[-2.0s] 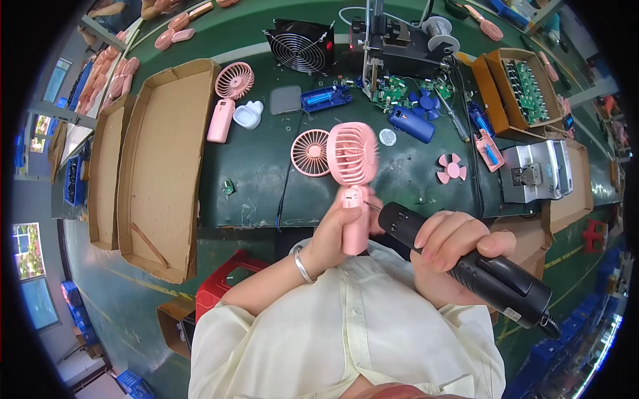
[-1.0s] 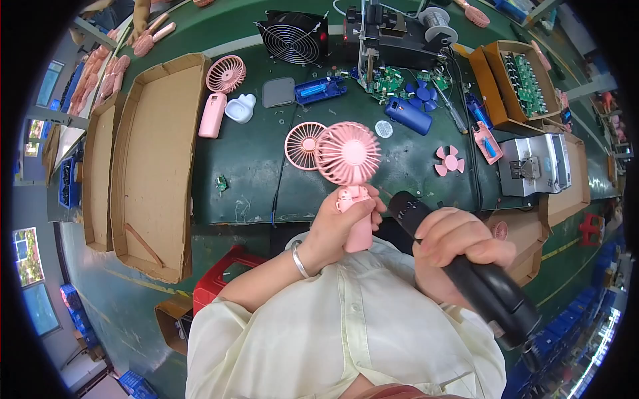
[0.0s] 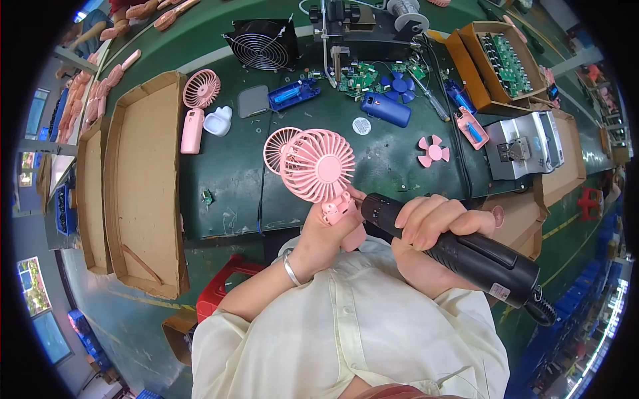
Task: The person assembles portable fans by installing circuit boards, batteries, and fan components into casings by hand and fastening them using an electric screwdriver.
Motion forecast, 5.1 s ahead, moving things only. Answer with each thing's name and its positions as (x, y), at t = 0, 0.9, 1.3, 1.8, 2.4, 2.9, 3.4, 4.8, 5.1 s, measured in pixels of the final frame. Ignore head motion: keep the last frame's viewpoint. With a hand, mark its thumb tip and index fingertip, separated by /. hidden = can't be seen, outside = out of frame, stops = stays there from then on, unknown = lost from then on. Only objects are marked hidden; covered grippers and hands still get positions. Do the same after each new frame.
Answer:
pink fan head: (318, 165) (307, 165) (308, 160) (310, 174) (300, 166) (288, 180) (268, 184) (300, 234) (314, 222)
black electric screwdriver: (454, 249) (466, 142) stops
pink handle front cover: hidden (356, 215) (339, 191) (354, 166) (372, 138) stops
pink handle shell with battery: (345, 219) hidden hidden hidden (333, 220) (346, 194) (336, 236) (405, 146) (420, 115)
small green circuit board: hidden hidden hidden hidden (318, 201) (337, 192) (321, 218) (326, 184) (352, 166)
left hand: (360, 213)/(360, 196) (329, 192)/(337, 165) (303, 183)/(329, 170) (326, 193)/(328, 186) (313, 182)/(320, 175) (313, 192)/(308, 160) (285, 216)/(263, 183) (310, 188)/(322, 180) (339, 173)/(337, 158)
right hand: (449, 251)/(458, 230) (481, 147)/(456, 143) (331, 209)/(341, 177) (333, 217)/(345, 198) (340, 209)/(334, 202) (349, 198)/(350, 183) (341, 218)/(337, 212) (397, 148)/(401, 137) (361, 166)/(354, 155)

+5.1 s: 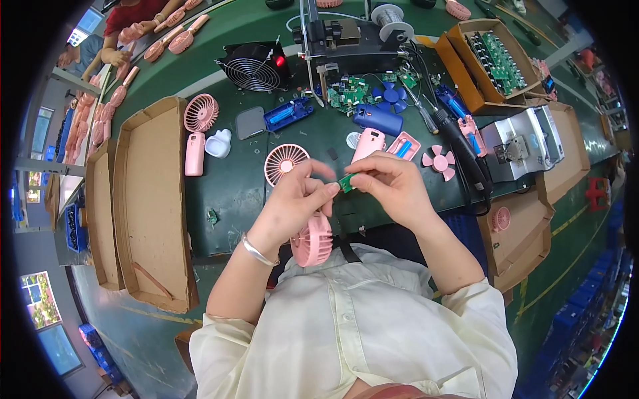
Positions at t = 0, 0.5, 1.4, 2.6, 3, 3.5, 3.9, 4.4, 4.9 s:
pink fan head: (313, 239) (327, 179) (322, 172) (320, 176) (321, 177) (321, 178) (324, 178) (324, 177) (325, 173)
small green circuit board: (346, 183) (339, 121) (337, 115) hidden hidden hidden hidden hidden hidden
green circuit board strip: hidden hidden hidden hidden hidden (507, 48) (355, 93) (344, 102) (345, 99)
small green circuit board: hidden hidden hidden hidden hidden hidden (344, 106) (339, 118) (338, 115)
left hand: (334, 191)/(332, 175) (328, 127)/(329, 129) (324, 119)/(323, 121) (320, 120)/(323, 122) (316, 123)/(319, 124) (320, 124)/(321, 125) (322, 125)/(322, 125) (322, 121)/(325, 123) (319, 118)/(322, 120)
right hand: (355, 183)/(348, 172) (346, 122)/(343, 114) (345, 119)/(345, 109) (369, 102)/(370, 91) (507, 71)/(500, 59) (497, 57)/(503, 63) (352, 107)/(353, 99) (342, 120)/(348, 112) (342, 118)/(348, 112)

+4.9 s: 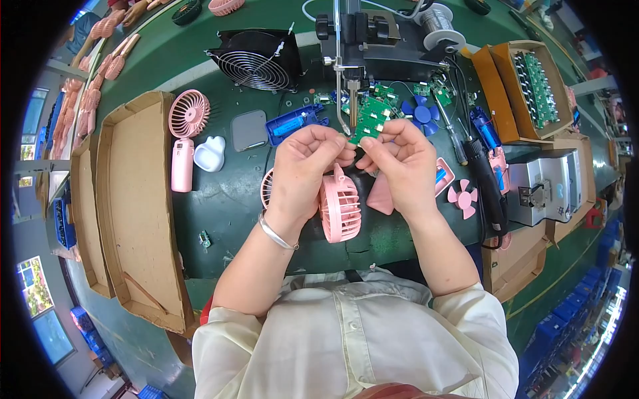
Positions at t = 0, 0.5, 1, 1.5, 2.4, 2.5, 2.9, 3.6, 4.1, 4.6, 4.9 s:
pink fan head: (340, 206) (341, 204) (340, 207) (338, 209) (339, 207) (339, 207) (341, 218) (359, 278) (370, 289) (349, 282) (349, 273)
pink handle shell with battery: (441, 177) (441, 177) (441, 177) (441, 177) (441, 177) (441, 177) (441, 177) (441, 177) (441, 177) (427, 195) (428, 193)
green circuit board strip: (373, 116) (376, 115) (373, 119) (371, 120) (376, 118) (375, 119) (375, 133) (411, 225) (422, 223) hidden hidden
small green circuit board: (362, 136) (366, 136) (363, 140) (362, 141) (365, 138) (365, 139) (371, 152) (389, 215) (373, 237) (339, 233) (343, 231)
left hand: (338, 138)/(340, 139) (341, 136)/(344, 136) (341, 138)/(343, 140) (345, 147)/(345, 144) (344, 146)/(346, 141) (345, 145)/(346, 141) (354, 155)/(354, 155) (384, 222)/(376, 203) (368, 247)/(367, 223) (335, 240)/(339, 221) (339, 239)/(339, 218)
right hand: (367, 142)/(375, 132) (370, 142)/(379, 132) (368, 145)/(378, 136) (368, 147)/(376, 136) (369, 147)/(379, 135) (370, 146)/(380, 135) (376, 156)/(382, 144) (391, 243)/(401, 204) (432, 234)/(423, 195) (438, 187)/(438, 176) (427, 182)/(425, 174)

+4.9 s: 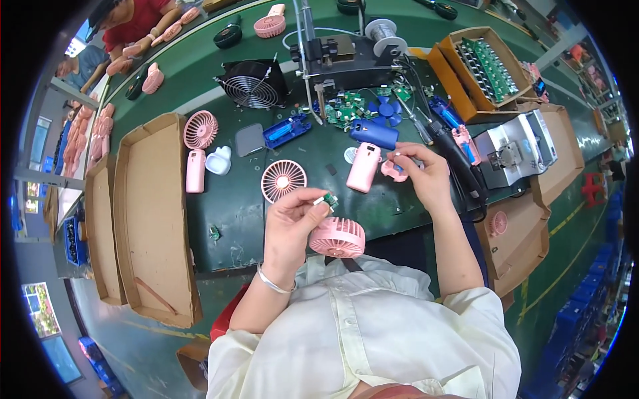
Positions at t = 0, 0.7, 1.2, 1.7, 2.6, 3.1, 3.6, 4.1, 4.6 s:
pink fan head: (337, 237) (343, 248) (342, 250) (342, 250) (343, 252) (343, 253) (344, 252) (345, 254) (345, 259)
pink handle shell with battery: (397, 168) (346, 199) (347, 207) (359, 209) (346, 206) (341, 211) (342, 208) (340, 206) (348, 222)
small green circuit board: (327, 200) (326, 189) (325, 187) (333, 194) (335, 193) (331, 194) (334, 193) (332, 202) (340, 209)
left hand: (325, 207)/(323, 190) (319, 199)/(327, 177) (317, 189)/(329, 176) (326, 190)/(328, 178) (323, 193)/(326, 186) (326, 196)/(328, 190) (329, 197)/(329, 193) (331, 203)/(330, 199) (341, 206)/(334, 198)
right hand: (398, 162)/(395, 156) (338, 188)/(341, 181) (353, 195)/(352, 192) (362, 201)/(362, 199) (347, 192)/(351, 189) (344, 195)/(349, 193) (344, 195)/(349, 192) (340, 203)/(346, 201) (346, 201)/(351, 196)

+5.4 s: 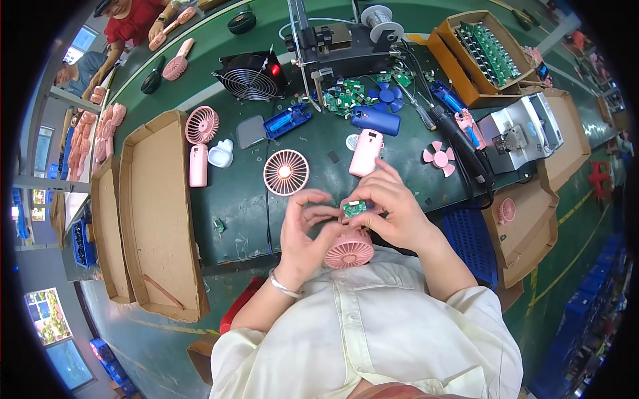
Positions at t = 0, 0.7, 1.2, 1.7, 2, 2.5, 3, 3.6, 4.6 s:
pink fan head: (348, 249) (275, 236) (334, 214) (403, 134) (407, 134) (335, 174) (317, 169) (306, 179) (314, 190)
pink handle shell with battery: (353, 210) (365, 215) (385, 215) (373, 229) (348, 233) (335, 248) (331, 239) (338, 243) (340, 254)
small green circuit board: (354, 208) (365, 216) (392, 220) (367, 202) (350, 208) (363, 237) (332, 222) (326, 232) (328, 223)
left hand: (341, 229)/(324, 199) (270, 236)/(270, 211) (340, 237)/(304, 174) (315, 227)/(355, 179) (340, 207)/(365, 204) (334, 217)/(347, 209) (323, 207)/(344, 202) (315, 212)/(339, 205) (317, 221)/(344, 216)
right hand: (354, 226)/(355, 204) (357, 231)/(367, 213) (362, 238)/(353, 191) (386, 186)/(409, 130) (406, 182)/(391, 142) (351, 193)/(345, 178) (356, 230)/(340, 216) (342, 233)/(325, 223) (350, 241)/(331, 227)

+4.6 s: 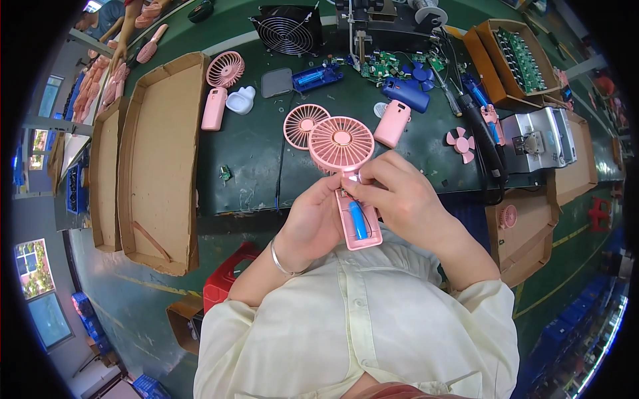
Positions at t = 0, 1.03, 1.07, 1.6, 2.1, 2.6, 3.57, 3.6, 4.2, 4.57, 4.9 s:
pink fan head: (341, 144) (288, 130) (282, 128) (261, 115) (273, 118) (302, 117) (305, 124) (304, 124) (331, 124) (336, 127) (361, 139)
pink handle front cover: (391, 124) (391, 124) (400, 114) (407, 119) (312, 152) (344, 159) (339, 167) (340, 167) (371, 171) (358, 173) (373, 177)
pink handle shell with battery: (357, 214) (334, 192) (331, 188) (315, 163) hidden hidden hidden hidden hidden hidden hidden
left hand: (338, 176)/(368, 176) (325, 166)/(336, 151) (321, 163)/(333, 149) (297, 138)/(306, 122) (317, 142)/(314, 125) (342, 149)/(340, 131) (344, 155)/(344, 140) (342, 156)/(342, 140) (361, 172)/(365, 141) (362, 179)/(364, 152) (379, 186)/(378, 158)
right hand: (370, 202)/(354, 183) (375, 146)/(389, 127) (379, 141)/(398, 121) (407, 138)/(420, 117) (331, 184)/(334, 153) (358, 192)/(365, 157) (356, 196)/(354, 166) (361, 197)/(358, 167) (367, 191)/(359, 194) (481, 164)/(451, 163) (510, 178)/(496, 167)

